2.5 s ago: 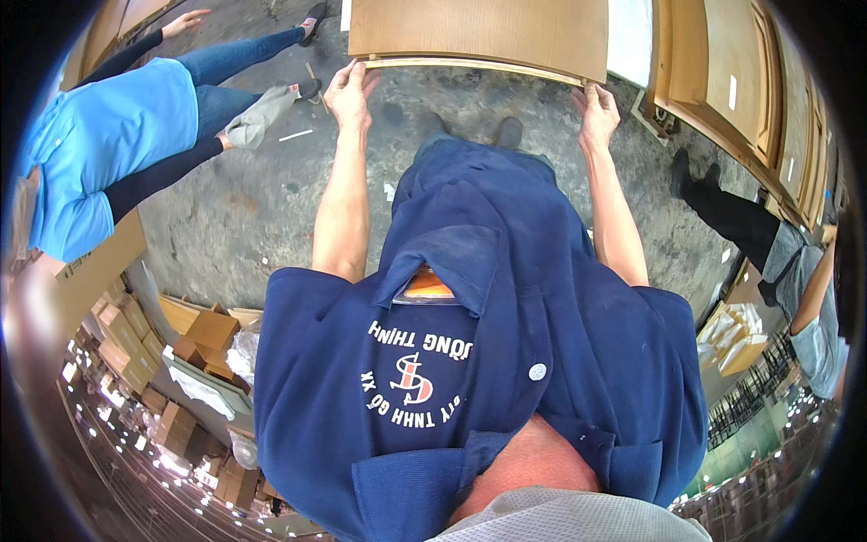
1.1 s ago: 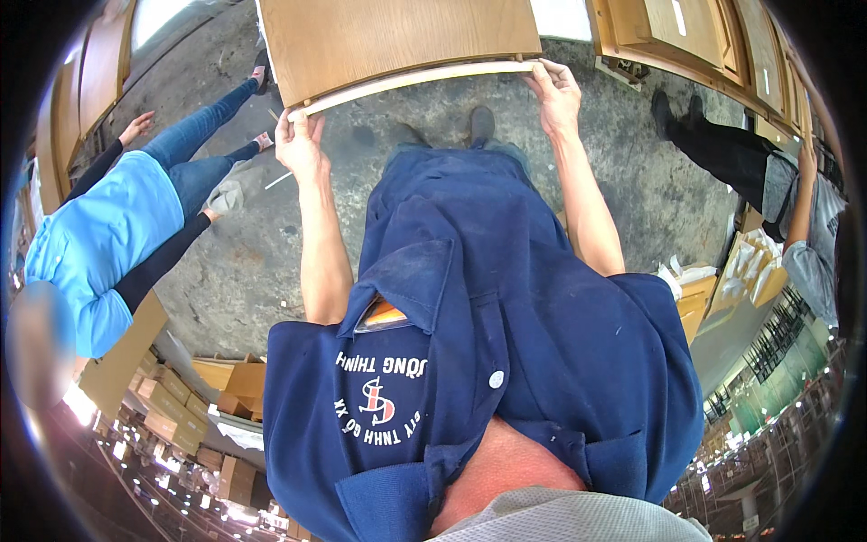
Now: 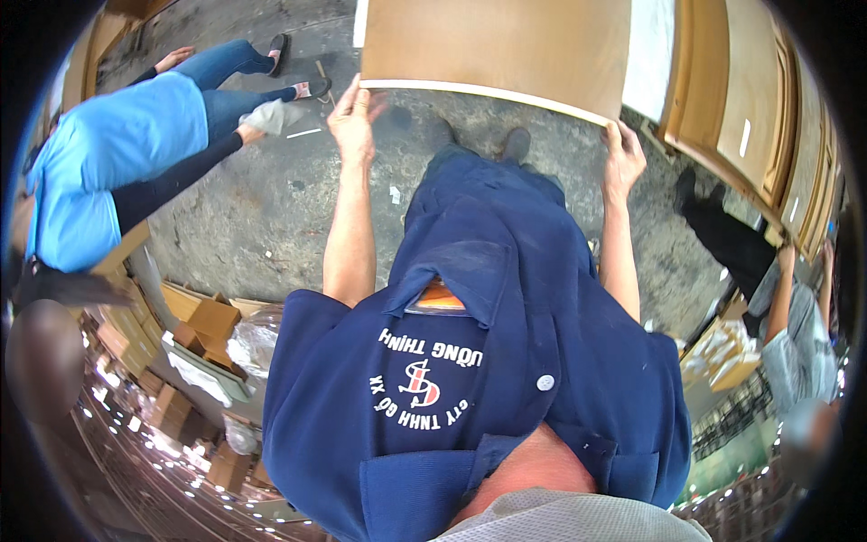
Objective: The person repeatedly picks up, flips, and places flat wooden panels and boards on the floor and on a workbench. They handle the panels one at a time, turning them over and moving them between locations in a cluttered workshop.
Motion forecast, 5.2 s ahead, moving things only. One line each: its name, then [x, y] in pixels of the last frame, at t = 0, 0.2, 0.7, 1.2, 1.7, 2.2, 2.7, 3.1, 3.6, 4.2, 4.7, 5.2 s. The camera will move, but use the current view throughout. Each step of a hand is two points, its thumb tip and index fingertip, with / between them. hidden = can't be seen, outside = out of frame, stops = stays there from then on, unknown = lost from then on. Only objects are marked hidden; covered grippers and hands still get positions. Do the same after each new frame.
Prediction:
thin pale wooden strip: [488, 92] [489, 92] [497, 94] [499, 98] [498, 82] [497, 74] [487, 126] [421, 132] [457, 321] [529, 354] [571, 342] [594, 325]
left hand: [367, 86]/[365, 76] [369, 86]/[368, 77] [379, 86]/[383, 76] [384, 86]/[391, 77] [390, 78]/[385, 64] [381, 63]/[374, 56] [376, 130]/[383, 126] [401, 215]/[402, 196] [492, 318]/[494, 308] [545, 353]/[547, 344] [577, 338]/[577, 332] [596, 323]/[595, 320]
right hand: [614, 126]/[615, 121] [617, 128]/[618, 124] [635, 130]/[633, 127] [635, 124]/[630, 120] [621, 105]/[619, 109] [611, 96]/[610, 94] [604, 122]/[593, 119] [446, 63]/[431, 49] [480, 301]/[473, 296] [585, 418]/[580, 395] [599, 440]/[597, 407] [588, 448]/[592, 411]

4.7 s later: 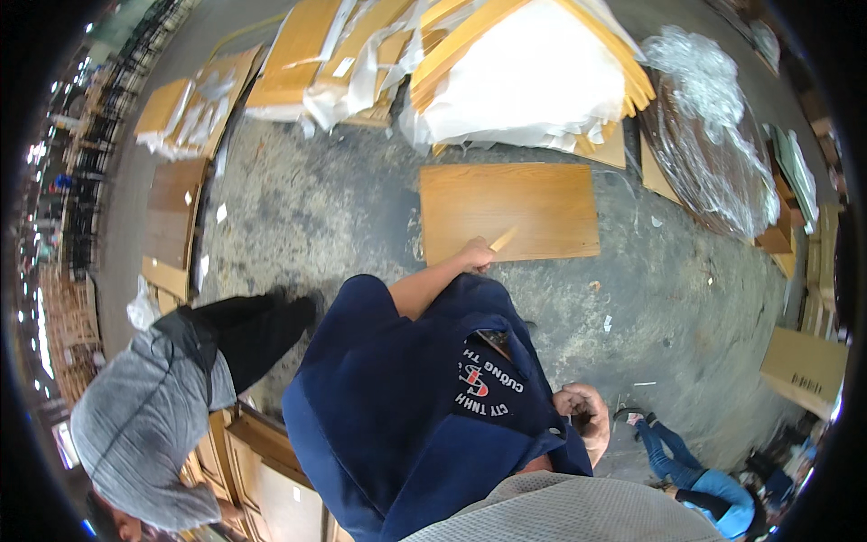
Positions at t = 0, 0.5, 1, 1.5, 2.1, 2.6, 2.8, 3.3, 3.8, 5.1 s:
thin pale wooden strip: [499, 244] [458, 249] [455, 247] [477, 250] [469, 254] [472, 263] [480, 268] [519, 212] hidden hidden
left hand: [492, 253]/[492, 259] [456, 254]/[458, 259] [458, 249]/[460, 256] [463, 255]/[462, 263] [465, 259]/[459, 268] [464, 268]/[453, 272] [464, 270]/[453, 275] [487, 203]/[487, 210] [454, 115]/[458, 87] [572, 297]/[568, 293]
right hand: [598, 435]/[565, 385] [612, 407]/[567, 364] [621, 378]/[582, 344] [561, 353]/[549, 352] [550, 362]/[545, 362] [542, 382]/[539, 383] [532, 388]/[527, 389] [521, 392]/[515, 391] [529, 414]/[520, 414] [522, 500]/[521, 488]

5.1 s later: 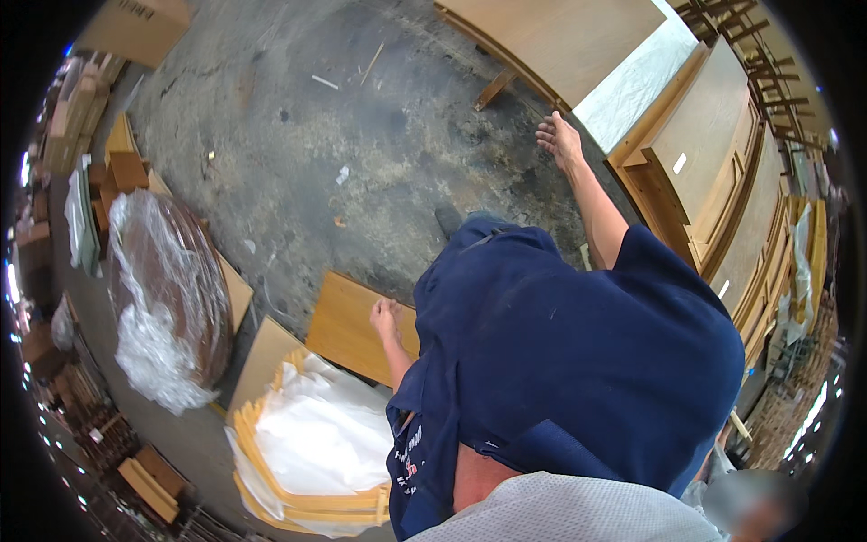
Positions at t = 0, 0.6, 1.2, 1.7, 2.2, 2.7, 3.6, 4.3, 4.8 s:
left hand: [384, 299]/[385, 297] [348, 154]/[351, 156] [396, 12]/[401, 18] [439, 5]/[437, 25] [453, 12]/[443, 31] [450, 18]/[442, 36] [449, 16]/[437, 33] outside outside
right hand: [556, 112]/[545, 119] [556, 105]/[542, 107] [574, 118]/[557, 124] [573, 115]/[553, 124] [575, 112]/[555, 120] [571, 114]/[550, 122] [587, 109]/[577, 124] [593, 91]/[575, 106] [593, 92]/[576, 103]

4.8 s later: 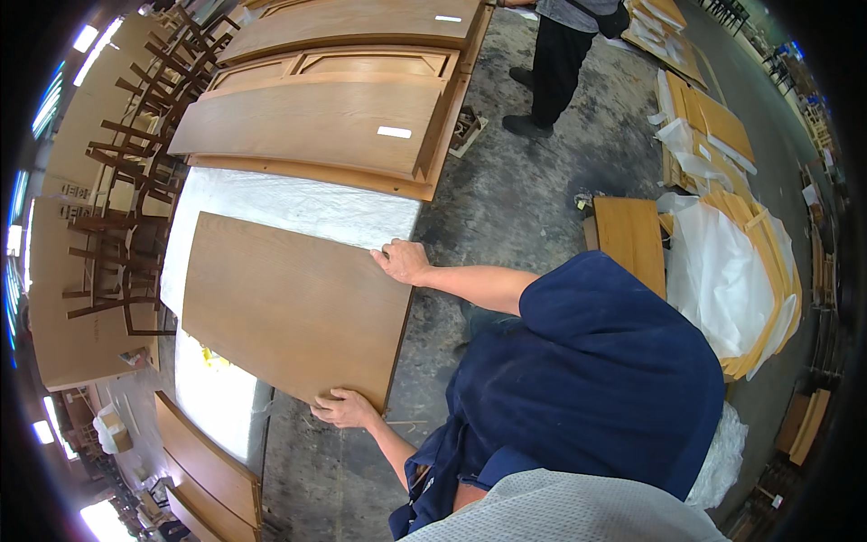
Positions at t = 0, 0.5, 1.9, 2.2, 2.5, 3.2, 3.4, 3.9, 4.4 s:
left hand: [331, 389]/[314, 397] [359, 287]/[341, 288] stops
right hand: [375, 252]/[391, 258] [453, 236]/[451, 238] [482, 207]/[485, 211] [490, 199]/[493, 203] [498, 197]/[503, 201] stops

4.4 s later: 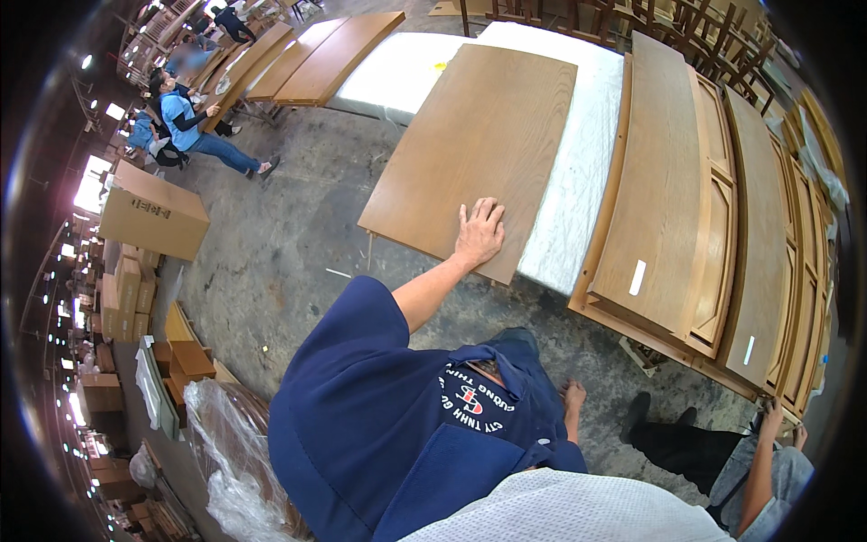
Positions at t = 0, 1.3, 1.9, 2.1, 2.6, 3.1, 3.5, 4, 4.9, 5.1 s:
left hand: [501, 226]/[501, 209] [491, 221]/[494, 205] [539, 211]/[539, 191] [536, 205]/[539, 187] [535, 191]/[537, 178] [538, 198]/[538, 184] [538, 196]/[537, 183] [537, 202]/[537, 187] [530, 222]/[529, 208] [522, 242]/[521, 226]
right hand: [573, 379]/[568, 378] [568, 381]/[565, 380] [534, 440]/[530, 436] [527, 447]/[523, 443] [502, 445]/[500, 439] [512, 454]/[509, 449] [510, 445]/[508, 441] [516, 448]/[510, 443] [514, 444]/[511, 438] [535, 465]/[531, 460]

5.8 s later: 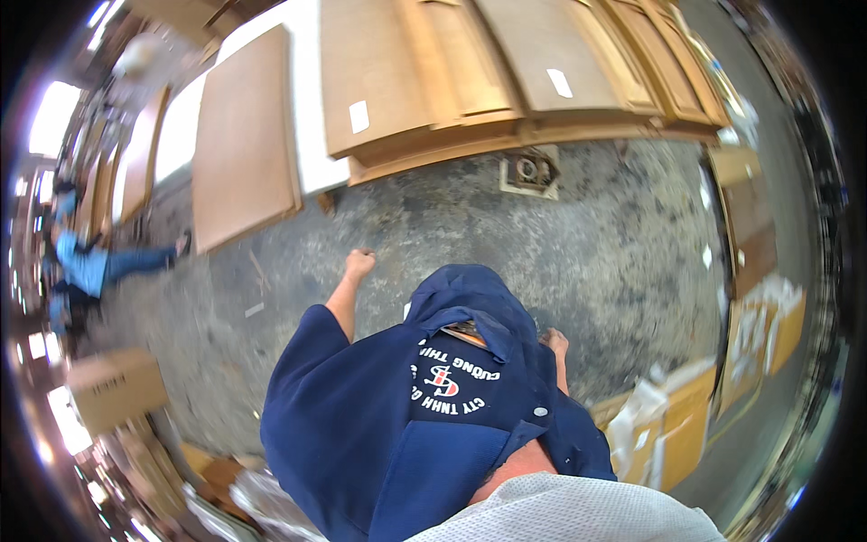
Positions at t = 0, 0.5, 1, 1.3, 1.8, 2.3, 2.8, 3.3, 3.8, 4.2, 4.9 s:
large flat brown wooden panel: [244, 138] [244, 138] [244, 138] [244, 138] [244, 138] [187, 154] [194, 149] [204, 147] [226, 169] [228, 181] [208, 142]
left hand: [372, 256]/[373, 252] [355, 373]/[357, 369] [312, 371]/[316, 367] [275, 352]/[279, 348] [237, 290]/[245, 287] [209, 250]/[224, 255] [201, 248]/[211, 258] [201, 249]/[211, 260] [210, 249]/[223, 258] [208, 246]/[221, 255] [214, 253]/[224, 264]
right hand: [552, 328]/[546, 328] [528, 270]/[527, 271] [374, 280]/[375, 280] [329, 199]/[335, 201] [312, 194]/[328, 198] [300, 208]/[304, 223] [311, 192]/[328, 216] [278, 127]/[303, 136] [297, 171]/[318, 172] [304, 201]/[314, 217] [277, 107]/[294, 99]

